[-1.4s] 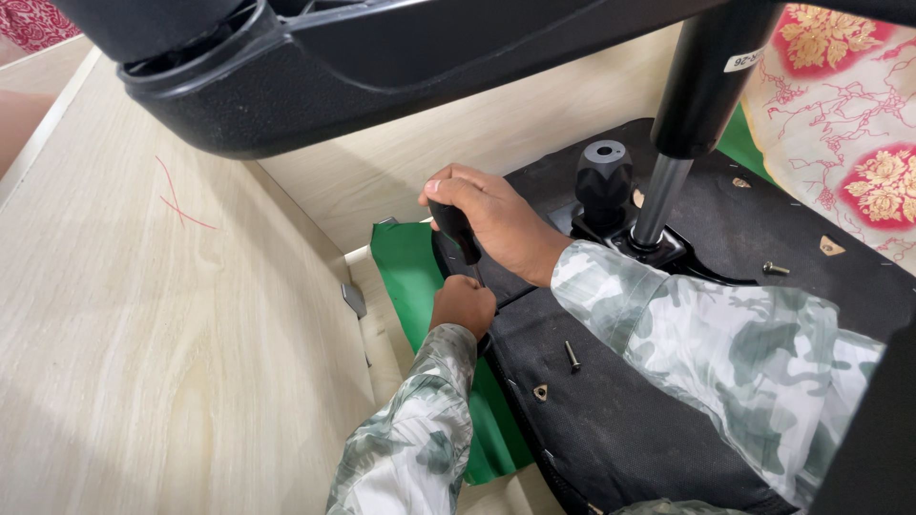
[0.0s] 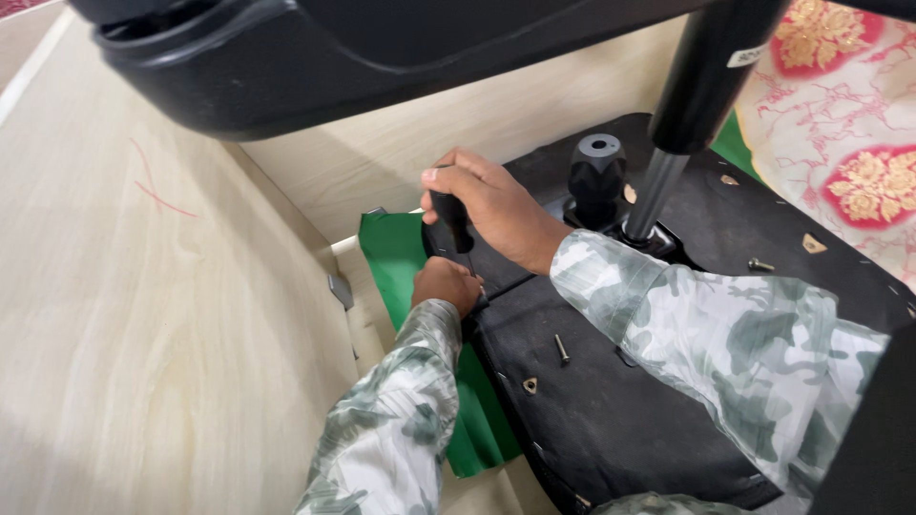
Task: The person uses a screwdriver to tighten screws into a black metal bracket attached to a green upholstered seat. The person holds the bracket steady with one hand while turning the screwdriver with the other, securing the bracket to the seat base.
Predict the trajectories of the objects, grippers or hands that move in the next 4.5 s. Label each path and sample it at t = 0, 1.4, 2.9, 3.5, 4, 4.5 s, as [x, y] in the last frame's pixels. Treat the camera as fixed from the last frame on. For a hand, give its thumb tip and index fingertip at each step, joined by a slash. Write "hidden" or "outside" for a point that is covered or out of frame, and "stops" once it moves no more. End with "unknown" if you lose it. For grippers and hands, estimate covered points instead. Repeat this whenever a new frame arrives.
black-handled screwdriver: [458, 232] [476, 225] [472, 235] [454, 233] [464, 227] [451, 229]
right hand: [431, 172]/[426, 192] [469, 154]/[444, 194] [453, 175]/[450, 188] [432, 174]/[422, 190] [443, 156]/[426, 196] [428, 169]/[429, 185]

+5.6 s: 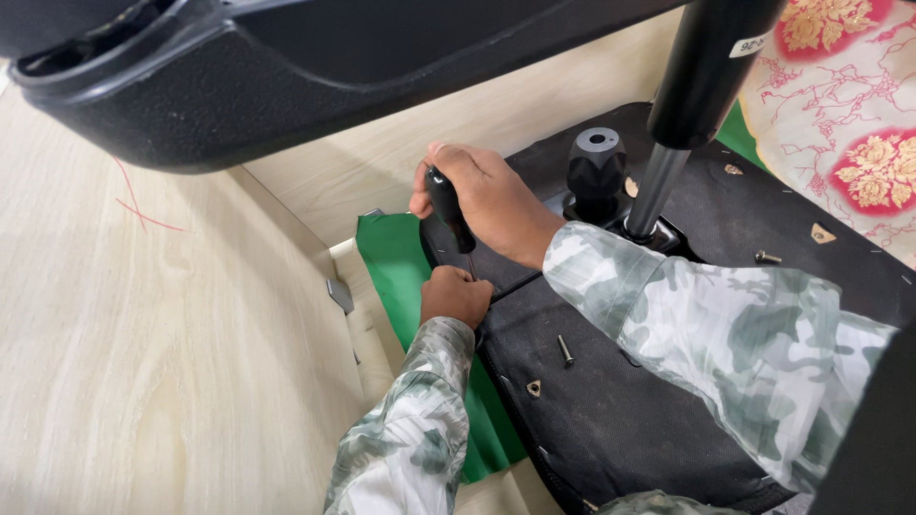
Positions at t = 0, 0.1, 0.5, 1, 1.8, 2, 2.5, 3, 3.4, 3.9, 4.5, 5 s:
black-handled screwdriver: [455, 225] [454, 227] [448, 226] [455, 228] [443, 235] [435, 237] [449, 229] [450, 231] [455, 228] [452, 225] [444, 233] [447, 239]
right hand: [437, 143]/[416, 193] [433, 145]/[415, 199] [429, 134]/[414, 197] [425, 162]/[418, 195] [412, 166]/[398, 203] [408, 171]/[403, 211] [427, 163]/[411, 193] [429, 165]/[415, 187] [437, 153]/[420, 182] [426, 155]/[418, 185] [413, 172]/[414, 191] [417, 179]/[414, 207]

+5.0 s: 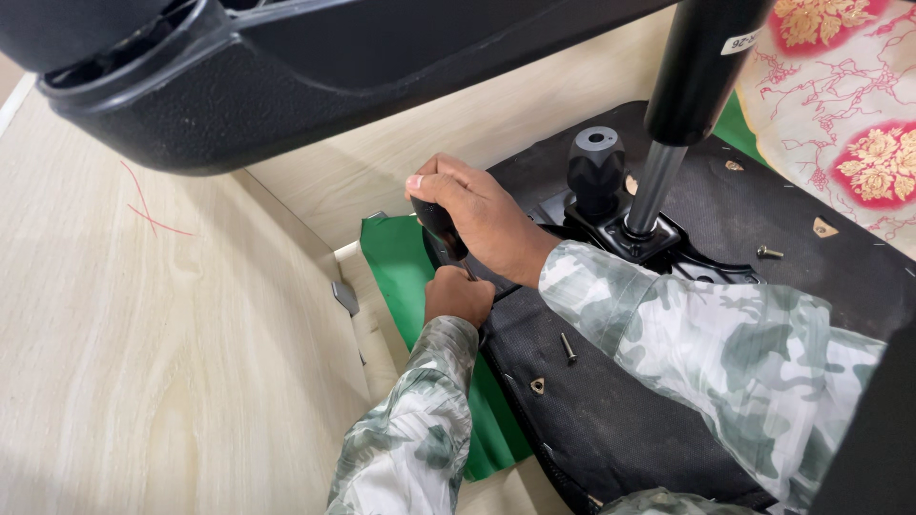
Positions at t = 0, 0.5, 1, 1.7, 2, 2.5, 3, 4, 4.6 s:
black-handled screwdriver: [447, 237] [456, 230] [461, 225] [465, 223] [457, 225] [459, 226] [454, 227] [446, 239] [461, 224]
right hand: [416, 179]/[414, 207] [430, 166]/[422, 200] [437, 157]/[424, 193] [446, 142]/[428, 192] [437, 146]/[428, 192] [430, 166]/[422, 194] [436, 158]/[422, 197] [417, 182]/[406, 212] [447, 135]/[428, 180]

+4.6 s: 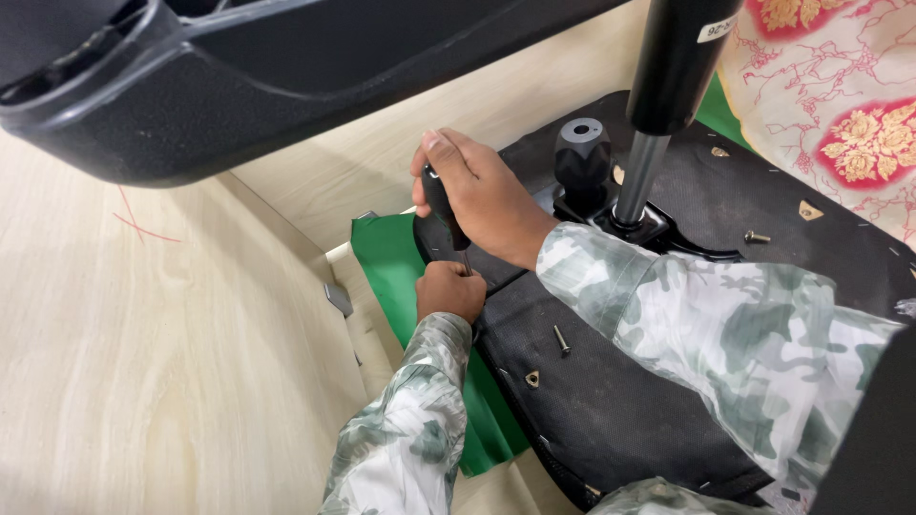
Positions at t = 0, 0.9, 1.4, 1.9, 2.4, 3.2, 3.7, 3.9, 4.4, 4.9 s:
right hand: [431, 132]/[414, 177] [413, 160]/[409, 189] [412, 166]/[412, 176] [418, 171]/[402, 192] [429, 161]/[410, 201] [423, 151]/[418, 176] [430, 132]/[412, 182] [417, 159]/[416, 189] [396, 180]/[395, 194] [408, 160]/[392, 183]

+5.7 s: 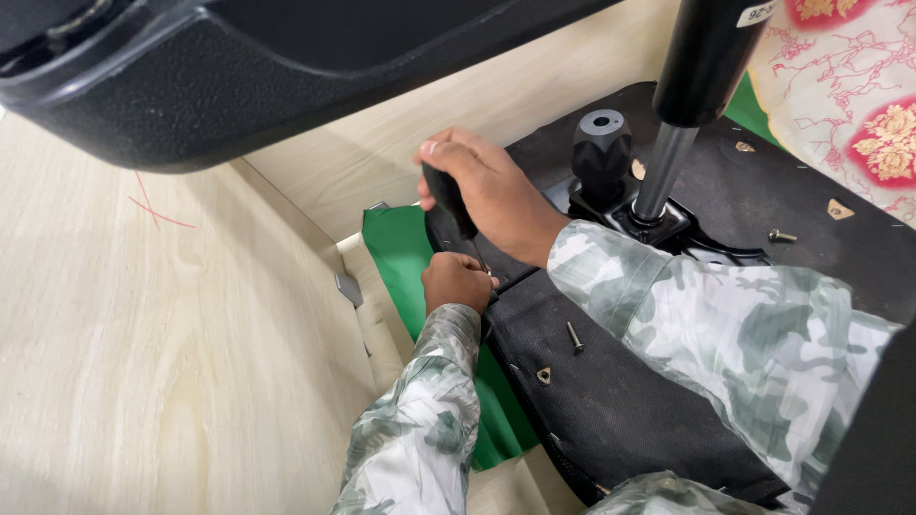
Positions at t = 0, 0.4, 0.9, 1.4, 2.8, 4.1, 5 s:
black-handled screwdriver: [458, 213] [458, 212] [455, 211] [457, 206] [563, 189] [622, 254] [616, 263]
right hand: [434, 140]/[416, 167] [440, 132]/[421, 177] [424, 143]/[420, 179] [444, 119]/[430, 169] [581, 107]/[553, 128] [625, 267]/[639, 248] [629, 289]/[643, 264]

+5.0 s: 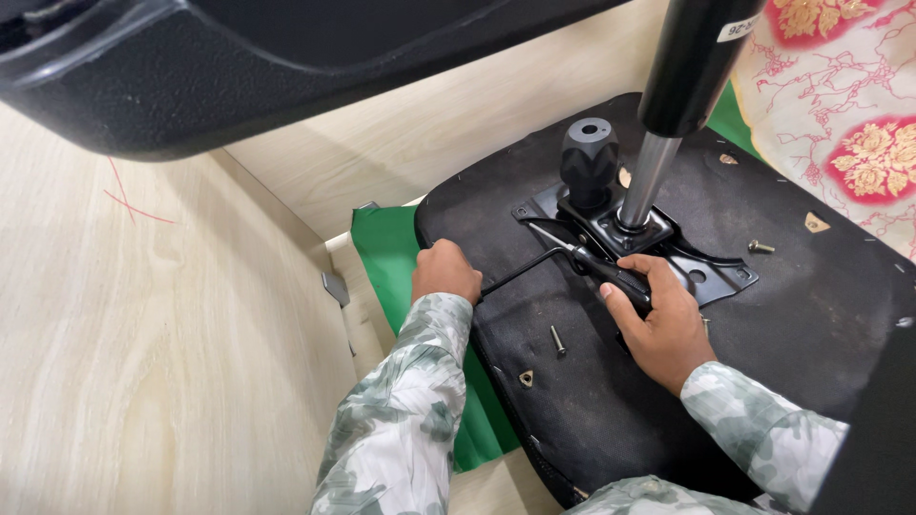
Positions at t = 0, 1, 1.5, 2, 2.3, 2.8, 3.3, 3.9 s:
left hand: [469, 274]/[460, 266] [466, 275]/[464, 276] [495, 272]/[465, 273] [470, 273]/[457, 267] [474, 272]/[458, 269] [473, 276]/[457, 268] [483, 270]/[464, 266] [475, 264]/[459, 259]

